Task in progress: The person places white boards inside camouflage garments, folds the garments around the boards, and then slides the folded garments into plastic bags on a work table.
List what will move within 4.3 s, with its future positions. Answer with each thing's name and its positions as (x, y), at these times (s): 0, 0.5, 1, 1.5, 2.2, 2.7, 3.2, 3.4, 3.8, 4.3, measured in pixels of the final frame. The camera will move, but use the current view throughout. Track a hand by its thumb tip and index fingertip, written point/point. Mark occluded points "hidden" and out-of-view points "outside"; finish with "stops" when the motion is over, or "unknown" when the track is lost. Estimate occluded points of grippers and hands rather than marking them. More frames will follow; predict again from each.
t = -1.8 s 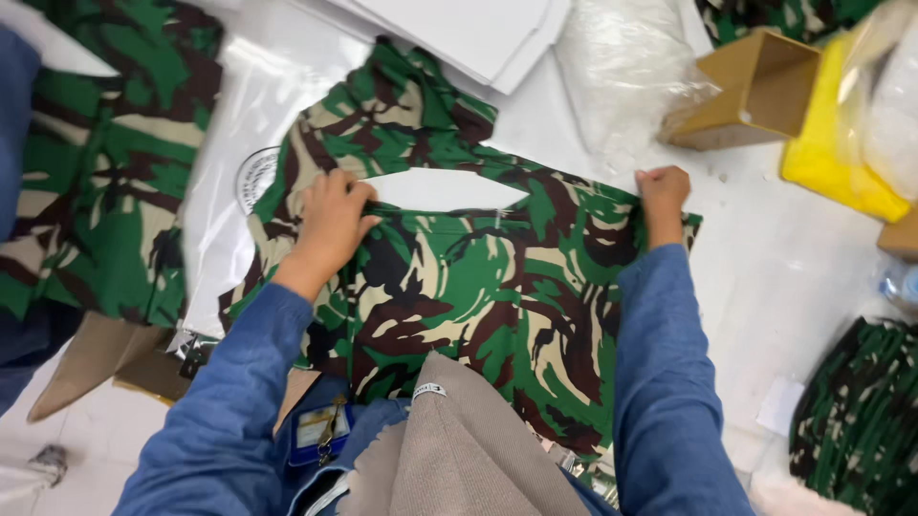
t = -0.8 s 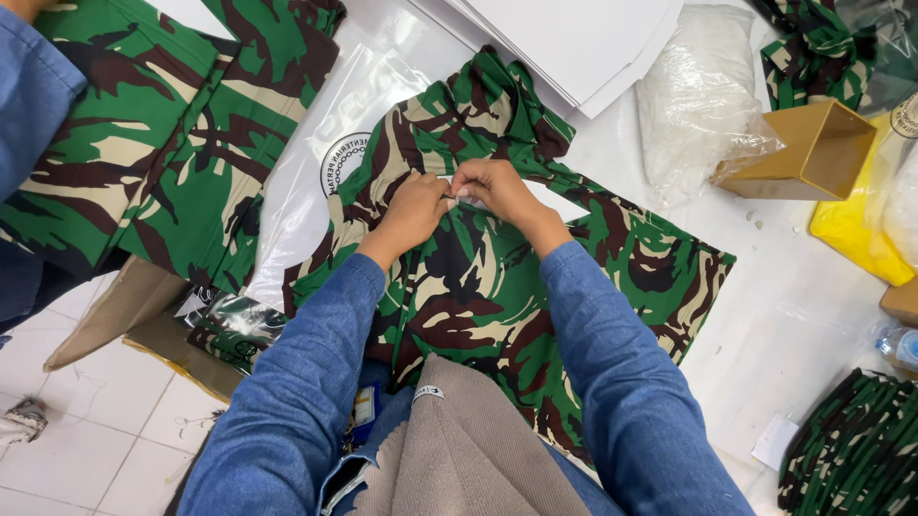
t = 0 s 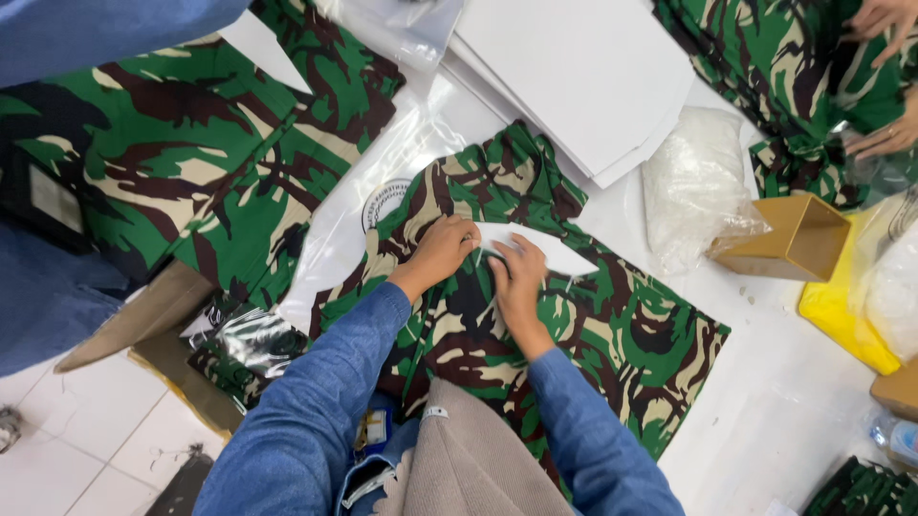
camouflage shirt: (488, 322) (507, 318) (573, 362) (627, 477) (503, 403) (537, 390) (559, 373) (536, 352) (500, 352) (478, 334)
white cardboard insert: (538, 249) (524, 248) (597, 259) (626, 375) (434, 363) (450, 351) (467, 305) (474, 276) (452, 291) (501, 220)
clear printed plastic bag: hidden outside (599, 49) (472, 216) (453, 204) (443, 217) (443, 210) (434, 211) (400, 204) (506, 208)
small clear plastic clip: (478, 255) (476, 258) (531, 263) hidden hidden hidden hidden hidden hidden hidden
left hand: (476, 236)/(476, 230) (429, 37)/(436, 34) outside (441, 332)/(423, 295) (447, 297)/(459, 285) (404, 316)/(400, 292) (423, 309)/(418, 276) (429, 319)/(420, 281) (425, 349)/(391, 324) (403, 251)/(404, 244)
right hand: (500, 261)/(508, 245) (575, 321)/(579, 319) (640, 339)/(649, 318) (687, 405)/(683, 403) (509, 324)/(515, 321) (458, 422)/(450, 394) (512, 402)/(492, 373) (471, 357)/(462, 329) (524, 265)/(532, 255) (571, 285)/(565, 278)

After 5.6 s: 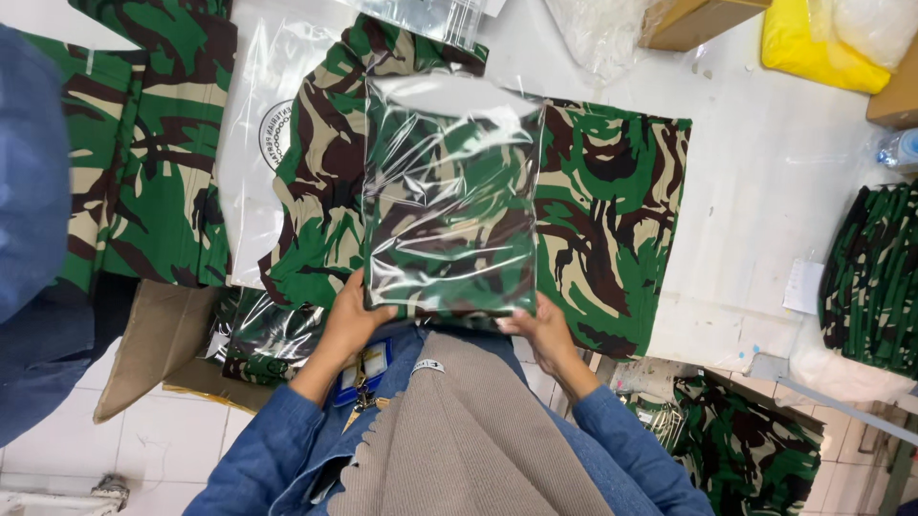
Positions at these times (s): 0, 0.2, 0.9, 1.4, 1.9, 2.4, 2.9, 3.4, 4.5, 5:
camouflage shirt: (452, 208) (464, 164) (465, 172) (474, 187) (466, 166) (471, 159) (309, 257) (163, 454) hidden hidden
white cardboard insert: (456, 100) (479, 49) (502, 68) (501, 62) (500, 56) (499, 51) (371, 102) (179, 377) hidden hidden
clear printed plastic bag: (452, 201) (464, 164) (463, 176) (473, 191) (466, 170) (470, 156) (311, 249) (164, 450) hidden hidden
left hand: (399, 306)/(371, 265) (399, 260)/(373, 248) (400, 295)/(375, 273) (390, 287)/(391, 272) (386, 247)/(377, 253) (429, 242)/(408, 199) (241, 355)/(259, 297) outside/(150, 500) (430, 32)/outside outside
right hand: (514, 306)/(518, 290) (529, 275)/(543, 260) (379, 294)/(387, 285) (565, 415)/(564, 406) (530, 253)/(532, 258) (475, 273)/(494, 222) (532, 242)/(551, 200) (590, 170)/(617, 148) outside outside

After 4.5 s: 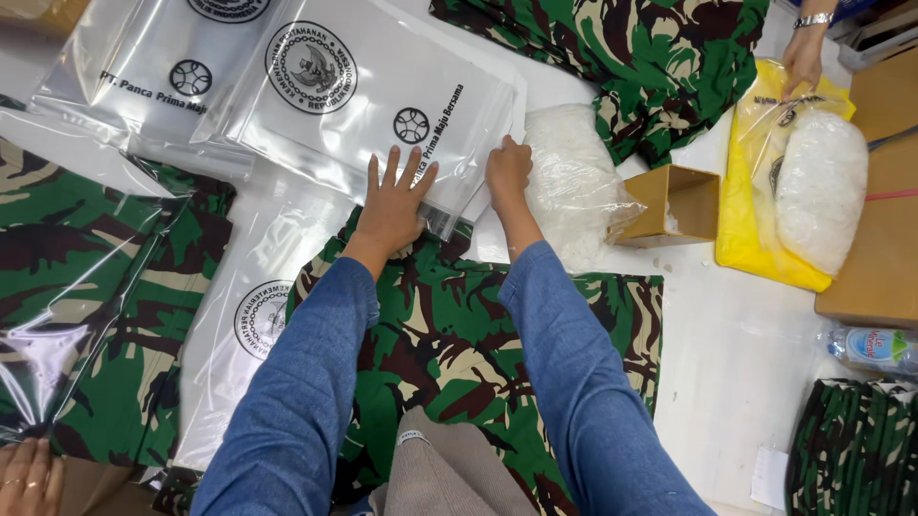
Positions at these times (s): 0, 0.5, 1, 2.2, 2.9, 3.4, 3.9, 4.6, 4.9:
camouflage shirt: (459, 337) (459, 337) (459, 337) (499, 262) (508, 290) (532, 312) (529, 351) (473, 431) (467, 403)
white cardboard insert: (502, 122) (503, 87) (720, 342) (452, 352) (422, 316) (404, 330) (390, 332) (377, 309) (377, 309)
left hand: (418, 221)/(436, 166) (409, 189)/(423, 145) (408, 210)/(401, 146) (258, 299)/(287, 264) (237, 459)/(246, 455) (247, 445)/(253, 455) (270, 511)/(267, 515) (328, 371)/(331, 362) (319, 352)/(317, 353)
right hand: (501, 152)/(507, 140) (497, 102)/(509, 93) (732, 321)/(738, 307) (540, 383)/(543, 381) (504, 359)/(506, 356) (472, 385)/(490, 372) (274, 444)/(269, 386) (516, 469)/(509, 441) (625, 443)/(624, 438)

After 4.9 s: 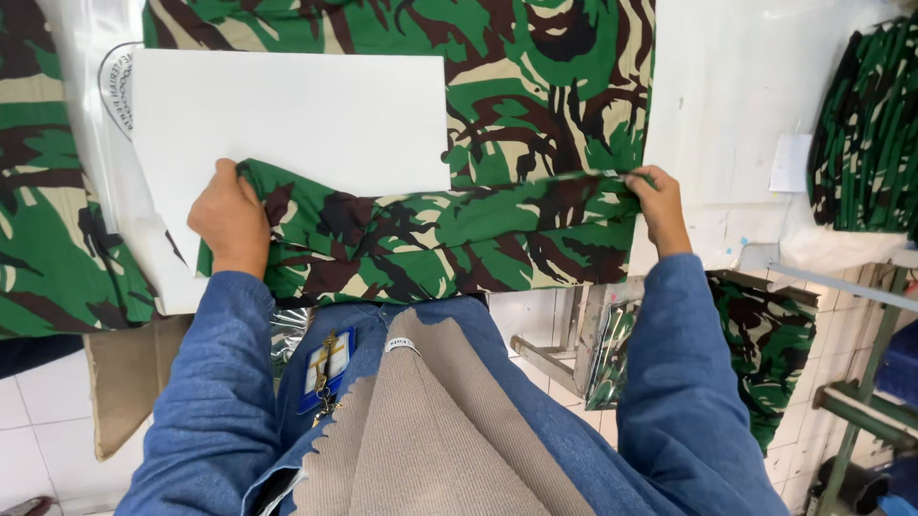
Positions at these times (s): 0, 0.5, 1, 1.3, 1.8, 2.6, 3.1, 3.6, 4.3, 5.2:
camouflage shirt: (452, 215) (444, 232) (409, 217) (424, 214) (374, 122) (369, 121) (396, 123) (398, 127) (375, 143) (395, 184)
left hand: (241, 183)/(236, 183) (253, 179)/(230, 151) (262, 171)/(219, 138) (277, 185)/(228, 103) (187, 94)/(157, 59) (233, 194)/(215, 188) (229, 154)/(198, 144) (232, 177)/(192, 171) (220, 174)/(179, 162) (225, 168)/(184, 158)
right hand: (619, 186)/(617, 182) (573, 167)/(575, 154) (349, 95)/(338, 90) outside (337, 223)/(345, 228) (249, 173)/(247, 171) (248, 191)/(238, 184) outside (205, 158)/(213, 155) (219, 155)/(236, 155)

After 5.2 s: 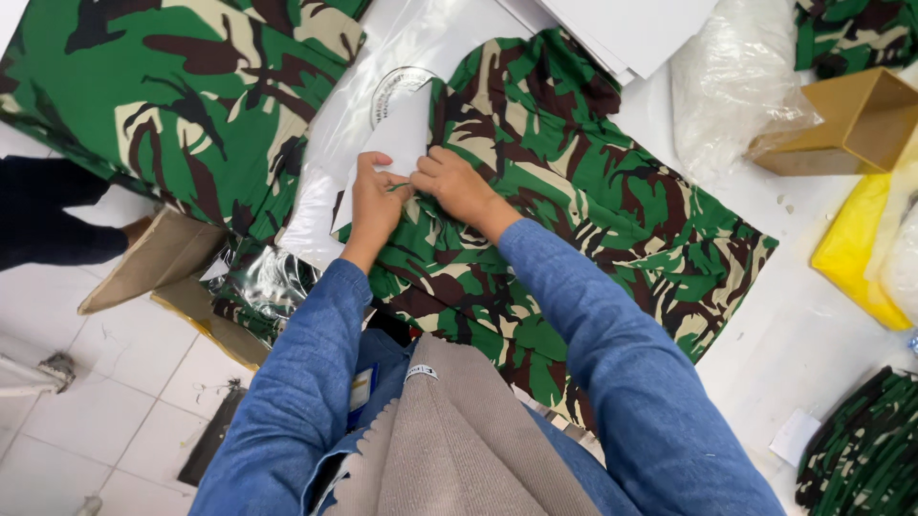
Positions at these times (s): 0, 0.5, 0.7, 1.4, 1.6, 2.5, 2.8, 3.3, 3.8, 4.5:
camouflage shirt: (509, 272) (555, 233) (570, 232) (564, 246) (574, 249) (571, 246) (587, 254) (574, 247) (538, 235) (475, 249)
white cardboard insert: (399, 140) (399, 140) (399, 140) (399, 140) (399, 140) (399, 140) (399, 140) (399, 140) (399, 140) (367, 164)
left hand: (408, 190)/(387, 166) (545, 237)/(560, 214) (530, 222)/(546, 225) (561, 263)/(580, 235) (564, 265)/(582, 236) (577, 318)/(568, 303) (639, 312)/(660, 295) (712, 307)/(725, 304) (608, 333)/(637, 287) (435, 287)/(398, 236)
right hand: (413, 180)/(422, 186) (703, 259)/(697, 246) (765, 302)/(757, 308) (639, 224)/(639, 231) (732, 326)/(742, 341) (616, 318)/(617, 322) outside (699, 327)/(710, 321) (702, 325)/(698, 333) (449, 146)/(438, 135)

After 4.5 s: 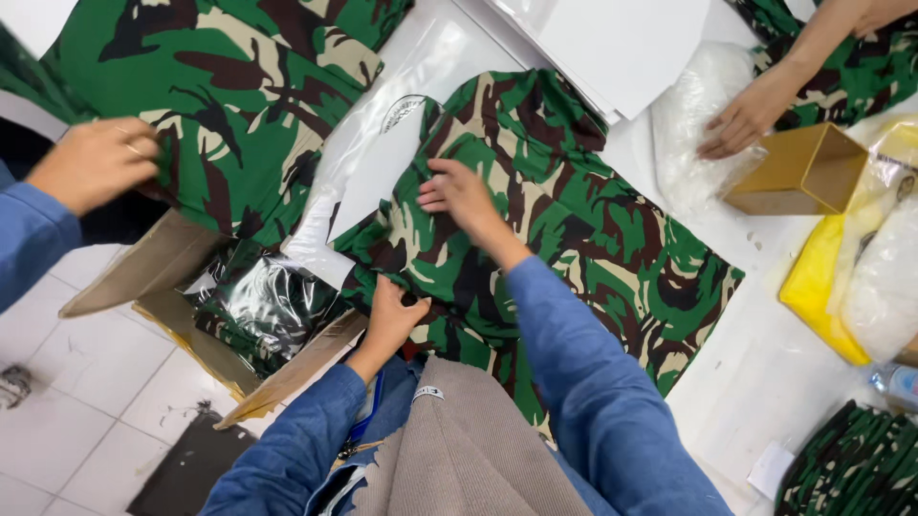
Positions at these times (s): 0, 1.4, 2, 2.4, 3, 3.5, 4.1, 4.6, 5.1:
camouflage shirt: (466, 265) (517, 288) (535, 272) (528, 276) (536, 281) (535, 283) (535, 283) (529, 281) (529, 275)
white cardboard insert: (373, 179) (546, 189) (556, 191) (525, 187) (532, 181) (528, 184) (525, 185) (528, 184) (547, 179)
small clear plastic clip: hidden hidden hidden (710, 227) (603, 209) (593, 203) (587, 207) (586, 219) (585, 211)
left hand: (427, 300)/(395, 250) (502, 212)/(496, 201) (563, 216)/(573, 194) (578, 222)/(576, 215) (578, 215)/(574, 214) (578, 213)/(576, 214) (574, 214)/(571, 215) (575, 211)/(572, 213) (479, 203)/(483, 181)
right hand: (448, 169)/(439, 159) (588, 248)/(610, 220) (582, 220)/(604, 213) (698, 225)/(708, 220) (604, 199)/(605, 195) (590, 197)/(590, 195) (584, 206)/(583, 205) (583, 220)/(582, 204) (664, 219)/(672, 219)

